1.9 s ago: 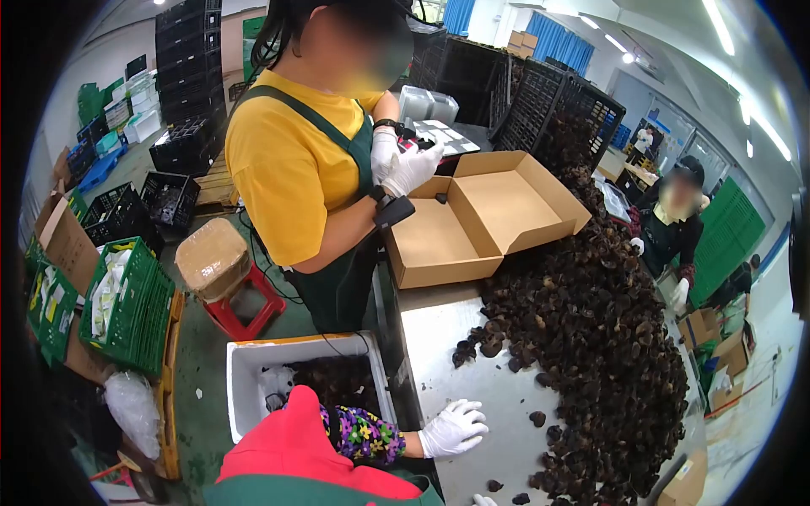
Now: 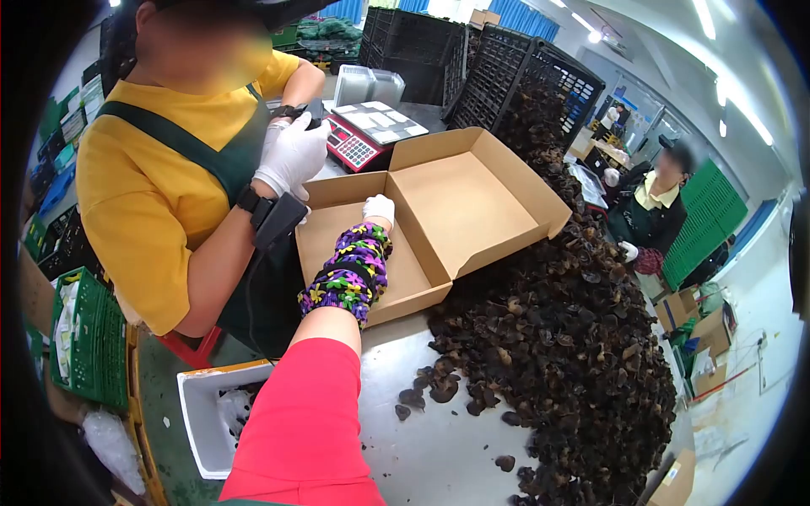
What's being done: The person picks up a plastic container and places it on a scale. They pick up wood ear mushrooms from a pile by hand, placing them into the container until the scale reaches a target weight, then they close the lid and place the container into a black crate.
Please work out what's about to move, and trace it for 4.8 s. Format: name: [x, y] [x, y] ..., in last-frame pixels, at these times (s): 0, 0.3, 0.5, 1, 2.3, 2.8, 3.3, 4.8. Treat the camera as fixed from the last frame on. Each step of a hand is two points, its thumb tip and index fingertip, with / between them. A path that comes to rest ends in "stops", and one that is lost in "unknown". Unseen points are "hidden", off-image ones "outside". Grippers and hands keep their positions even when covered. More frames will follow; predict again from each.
small black plastic cap: hidden hidden [485, 249] outside [338, 429] [257, 319] [238, 281] [206, 270]

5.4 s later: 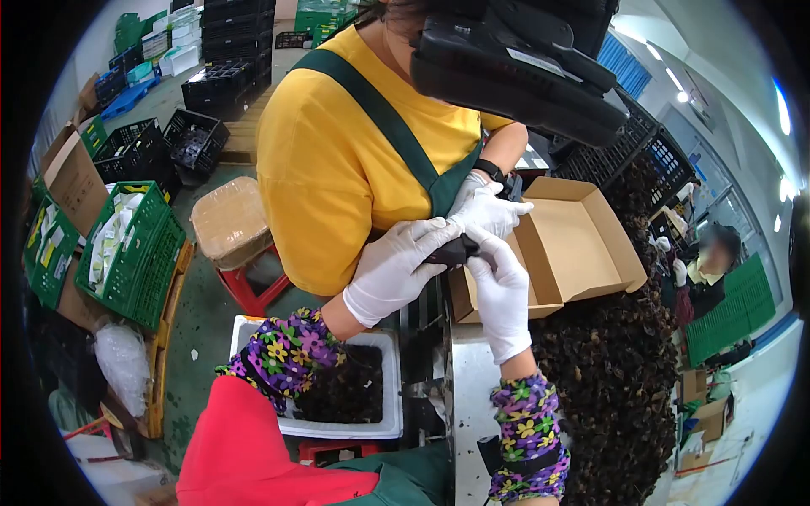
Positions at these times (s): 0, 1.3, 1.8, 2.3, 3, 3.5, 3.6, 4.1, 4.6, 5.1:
small black plastic cap: [467, 247] [471, 249] [466, 248] [463, 250] [496, 249] [496, 249] [496, 249] [496, 249] hidden hidden
left hand: [438, 267]/[454, 227] [440, 271]/[459, 230] [437, 271]/[459, 231] [432, 272]/[459, 233] [439, 274]/[435, 210] [479, 434]/[492, 425] [487, 445]/[499, 437] [509, 493]/[524, 486] [494, 504]/[517, 487] outside/[549, 500]
right hand: [471, 260]/[475, 229] [478, 252]/[470, 238] [474, 255]/[467, 238] [465, 258]/[457, 253] [480, 342]/[490, 312] outside outside outside outside outside

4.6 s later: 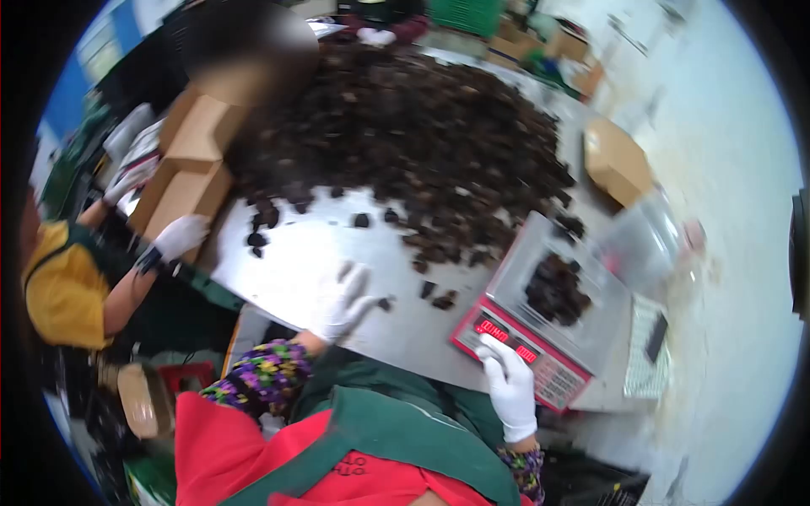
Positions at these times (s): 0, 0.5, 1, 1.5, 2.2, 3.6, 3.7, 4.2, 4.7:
handful of dark wood ear mushrooms: hidden hidden hidden hidden [388, 259] [376, 272] [382, 264] [569, 286] hidden
left hand: [371, 303]/[362, 270] [384, 278]/[384, 245] [463, 229]/[474, 216] [396, 251]/[413, 212] [384, 266]/[385, 240] [384, 273]/[390, 260] [391, 265]/[398, 253] [571, 285]/[584, 278] [591, 255]/[620, 226]
right hand: [487, 358]/[486, 339] [453, 361]/[449, 345] [414, 344]/[410, 335] [417, 343]/[412, 334] [417, 343]/[411, 334] [418, 349]/[415, 338] [427, 354]/[424, 341] [587, 354]/[591, 339] [591, 335]/[599, 319]

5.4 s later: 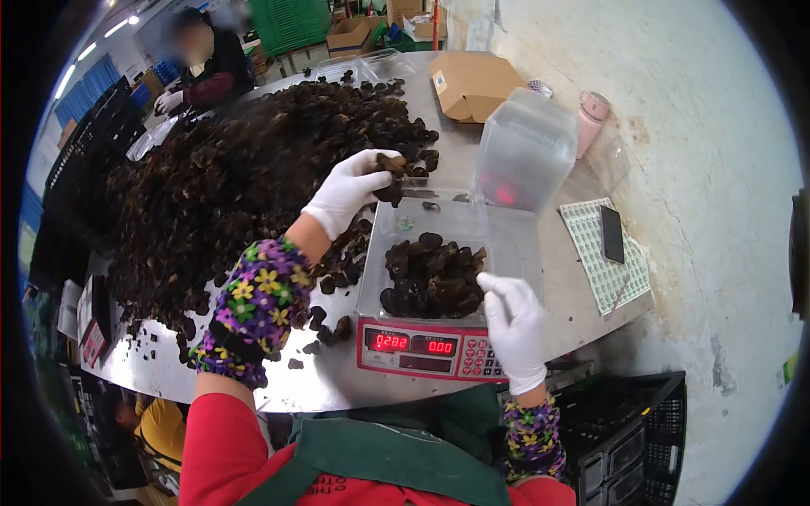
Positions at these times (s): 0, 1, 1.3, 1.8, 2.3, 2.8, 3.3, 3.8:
clump of brown wood ear mushrooms: [392, 175] [309, 252] [303, 274] [276, 311] hidden hidden hidden hidden
left hand: [385, 177]/[395, 156] [279, 229]/[314, 221] [279, 251]/[307, 235] [258, 293]/[275, 286] [295, 369]/[286, 346] [228, 418]/[225, 400] [359, 350]/[364, 329] [437, 283]/[434, 271]
right hand: [491, 292]/[487, 278] [434, 194]/[433, 190] [444, 198]/[435, 196] [310, 329]/[305, 317] [299, 351]/[296, 339] [311, 417]/[303, 408] [457, 352]/[450, 335] [463, 306]/[460, 282]

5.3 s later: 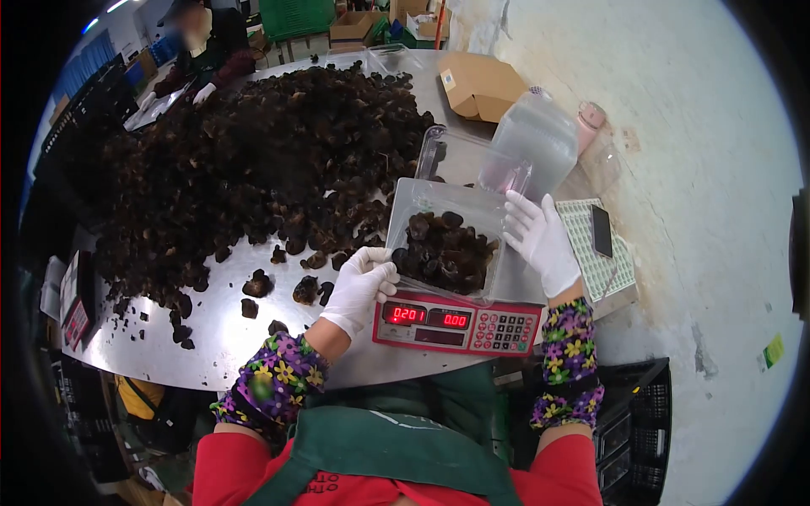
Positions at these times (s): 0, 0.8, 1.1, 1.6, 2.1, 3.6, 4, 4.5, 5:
clear plastic clamshell container: [445, 248] [446, 274] [499, 296] [632, 467] hidden hidden hidden hidden hidden
dark wood ear mushroom piece: hidden hidden hidden hidden hidden hidden [256, 272] [262, 279] [192, 369]
handful of dark wood ear mushrooms: hidden hidden hidden hidden hidden [356, 239] [283, 295] stops
left hand: [390, 262]/[390, 258] [387, 306]/[383, 296] [440, 348]/[444, 323] [420, 322]/[423, 313] [349, 296]/[353, 288] [345, 237]/[346, 230] [268, 297]/[264, 284] [264, 291]/[257, 268] [201, 373]/[185, 356]
right hand: [542, 198]/[510, 200] [494, 310]/[495, 306] [506, 341]/[517, 312] [640, 472]/[635, 472] [682, 354]/[687, 345] [474, 266]/[468, 251] [436, 312]/[426, 285] [372, 328]/[353, 314] [363, 331]/[346, 317]

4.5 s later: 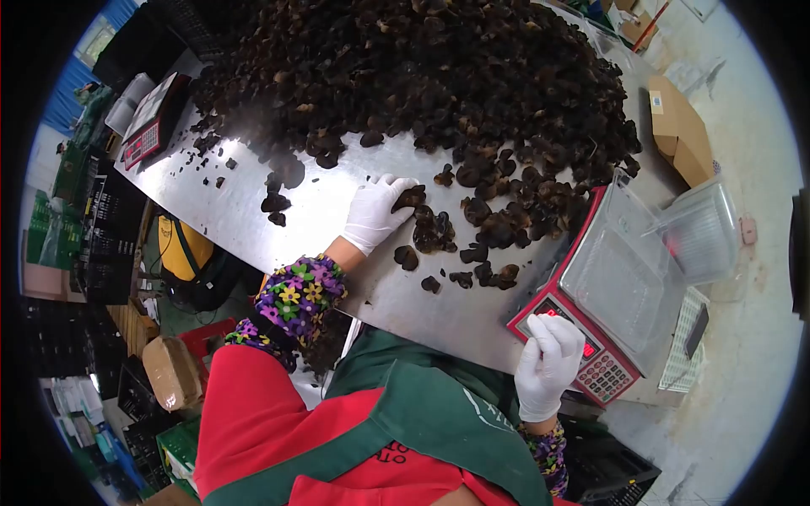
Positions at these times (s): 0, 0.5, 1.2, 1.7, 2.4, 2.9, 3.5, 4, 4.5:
dark wood ear mushroom piece: [411, 196] [268, 263] hidden hidden hidden hidden hidden hidden hidden
handful of dark wood ear mushrooms: [433, 230] [433, 230] [430, 238] [406, 249] [621, 311] [600, 295] stops
left hand: [406, 210]/[410, 181] [279, 271]/[266, 244] [445, 247]/[448, 227] [421, 265]/[422, 246] [624, 319]/[644, 295] [566, 223]/[575, 192] [531, 179]/[527, 173] [489, 169]/[491, 170] [358, 268]/[362, 243]
right hand: [534, 337]/[533, 320] [523, 334]/[523, 319] [540, 355]/[543, 341] [556, 356]/[561, 341] [593, 342]/[606, 332] [623, 350]/[639, 329] [627, 343]/[634, 323] [624, 350]/[630, 333] [619, 350]/[626, 333]

